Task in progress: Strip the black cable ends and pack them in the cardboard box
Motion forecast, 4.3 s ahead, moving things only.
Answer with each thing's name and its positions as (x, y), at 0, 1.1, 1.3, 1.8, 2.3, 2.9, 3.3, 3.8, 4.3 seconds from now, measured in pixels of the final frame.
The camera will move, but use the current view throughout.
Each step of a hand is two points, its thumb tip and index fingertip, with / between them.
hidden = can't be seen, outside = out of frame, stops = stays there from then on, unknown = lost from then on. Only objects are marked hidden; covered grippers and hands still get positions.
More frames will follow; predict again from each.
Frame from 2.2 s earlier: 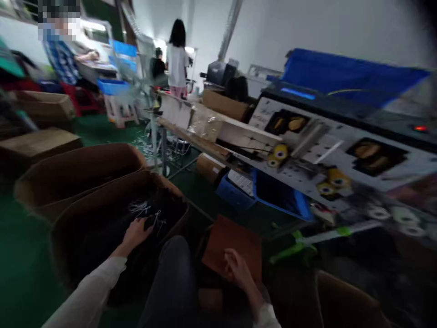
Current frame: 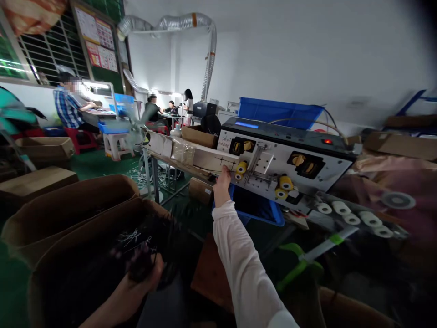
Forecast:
loose bundle of black cables: (142, 264) (184, 271) (191, 270) (194, 268) (200, 276) (203, 280) (221, 220) (253, 193) (243, 186)
small bunch of black cables: (213, 173) (231, 261) (209, 270) hidden hidden hidden hidden hidden hidden
left hand: (162, 263)/(154, 279) (194, 261)/(202, 275) (201, 258)/(206, 266) (202, 267)/(210, 282) (210, 277)/(212, 294) (216, 287)/(212, 298) (236, 206)/(238, 217) (269, 169)/(271, 182) (263, 180)/(264, 186)
right hand: (224, 168)/(222, 166) (226, 236)/(222, 247) (204, 245)/(202, 257) (207, 232)/(205, 228) (200, 268)/(200, 265) (207, 245)/(207, 249) (200, 260)/(204, 245) (215, 252)/(215, 254) (227, 254)/(227, 256)

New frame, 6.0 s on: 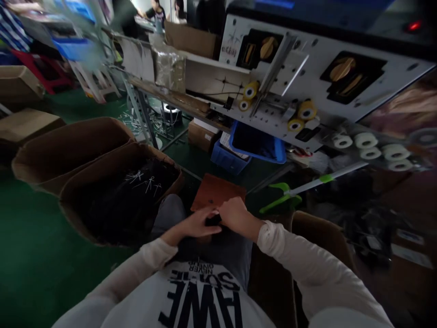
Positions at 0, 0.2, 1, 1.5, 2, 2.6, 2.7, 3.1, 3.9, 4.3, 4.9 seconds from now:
loose bundle of black cables: (214, 221) (215, 219) (180, 213) (174, 210) (173, 211) (158, 204) (163, 200) (190, 211) (192, 217) (192, 217) (192, 214)
small bunch of black cables: (205, 97) (205, 97) (209, 101) (205, 97) (200, 125) (190, 181) (188, 194) (198, 203) hidden hidden hidden
left hand: (215, 228)/(217, 214) (225, 219)/(226, 216) (188, 209)/(192, 216) (182, 206)/(188, 212) (180, 206)/(186, 212) (168, 191)/(174, 195) (175, 190)/(180, 193) (197, 204)/(204, 209) (198, 215)/(209, 215) (199, 215)/(210, 216) (200, 216)/(207, 218)
right hand: (224, 216)/(226, 219) (224, 213)/(224, 216) (226, 102)/(226, 108) (221, 104)/(222, 107) unknown

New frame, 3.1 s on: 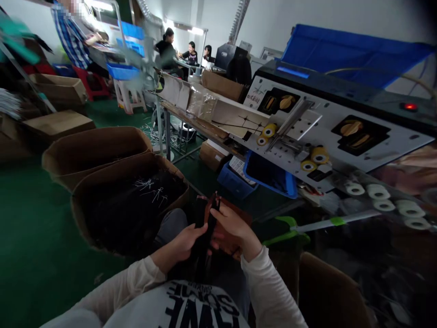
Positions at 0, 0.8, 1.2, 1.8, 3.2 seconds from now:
loose bundle of black cables: (201, 230) (202, 237) (203, 236) (203, 233) (184, 223)
left hand: (209, 224)/(215, 230) (209, 235)/(218, 238) (210, 235)/(220, 238) (211, 236)/(216, 240) (190, 225)/(197, 230)
right hand: (211, 209)/(207, 211) (212, 212)/(212, 196) (213, 216)/(212, 196) (211, 210)/(210, 194) (244, 137)/(239, 135)

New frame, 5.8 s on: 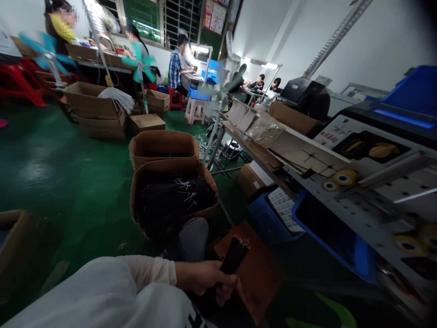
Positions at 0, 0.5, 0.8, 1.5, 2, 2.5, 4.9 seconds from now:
loose bundle of black cables: (231, 264) (222, 248) (216, 239) (212, 235) (219, 240) (233, 225) (140, 90)
small bunch of black cables: (288, 164) (288, 164) (288, 164) (291, 158) (234, 249) hidden hidden
left hand: (239, 280)/(238, 288) (229, 253)/(231, 266) (223, 246)/(225, 255) (218, 239)/(221, 248) (230, 236)/(229, 242) (248, 228)/(244, 233) (147, 78)/(148, 73)

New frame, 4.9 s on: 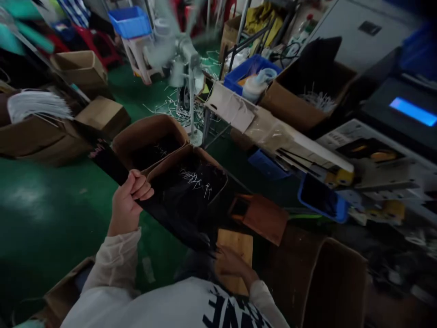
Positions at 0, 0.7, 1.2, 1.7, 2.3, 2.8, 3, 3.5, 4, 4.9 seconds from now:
loose bundle of black cables: (150, 202) (120, 279) (128, 230) (132, 205) (163, 176) (147, 201) (129, 196) (110, 153) (109, 149) (135, 183)
pair of tied black cable bundles: hidden hidden (206, 185) (203, 182) (187, 191) (167, 181) (151, 165) (136, 132) (151, 143) hidden
left hand: (136, 172)/(140, 176) (131, 268)/(140, 262) unknown
right hand: (221, 269)/(216, 246) (197, 237)/(197, 233) (203, 186)/(209, 186) (199, 179)/(203, 181) (186, 188)/(189, 186) (168, 178)/(170, 176) (157, 158)/(157, 158) (140, 124)/(144, 122) (148, 145)/(152, 147) (195, 178)/(201, 181)

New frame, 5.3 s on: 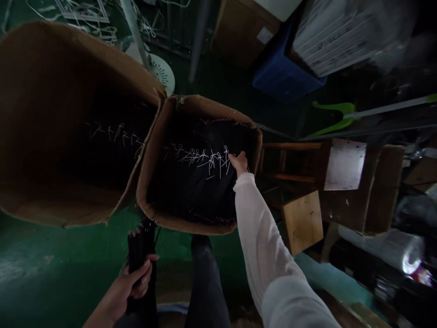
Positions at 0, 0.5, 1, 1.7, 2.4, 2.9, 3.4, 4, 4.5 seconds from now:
loose bundle of black cables: (140, 264) (143, 258) (171, 199) (37, 244) (30, 216) (49, 251) (152, 261) (156, 252) (161, 252)
black cable bundle with white tie: (234, 164) (232, 167) (221, 232) (45, 159) (99, 144) hidden hidden hidden hidden
black cable bundle with white tie: hidden hidden hidden hidden hidden (226, 162) (243, 167) (244, 166) (251, 169)
left hand: (151, 260)/(155, 260) (153, 254)/(160, 254) (184, 207)/(192, 207) (54, 240)/(76, 234) (38, 198)/(49, 198) (65, 246)/(70, 252) (160, 256)/(165, 267) (165, 247)/(170, 256) (172, 246)/(177, 249)
right hand: (230, 156)/(239, 153) (227, 162)/(230, 160) (217, 230)/(209, 214) (33, 128)/(38, 115) (96, 149)/(110, 146) (195, 187)/(200, 181) (242, 167)/(245, 163) (240, 166)/(247, 160) (251, 168)/(253, 164)

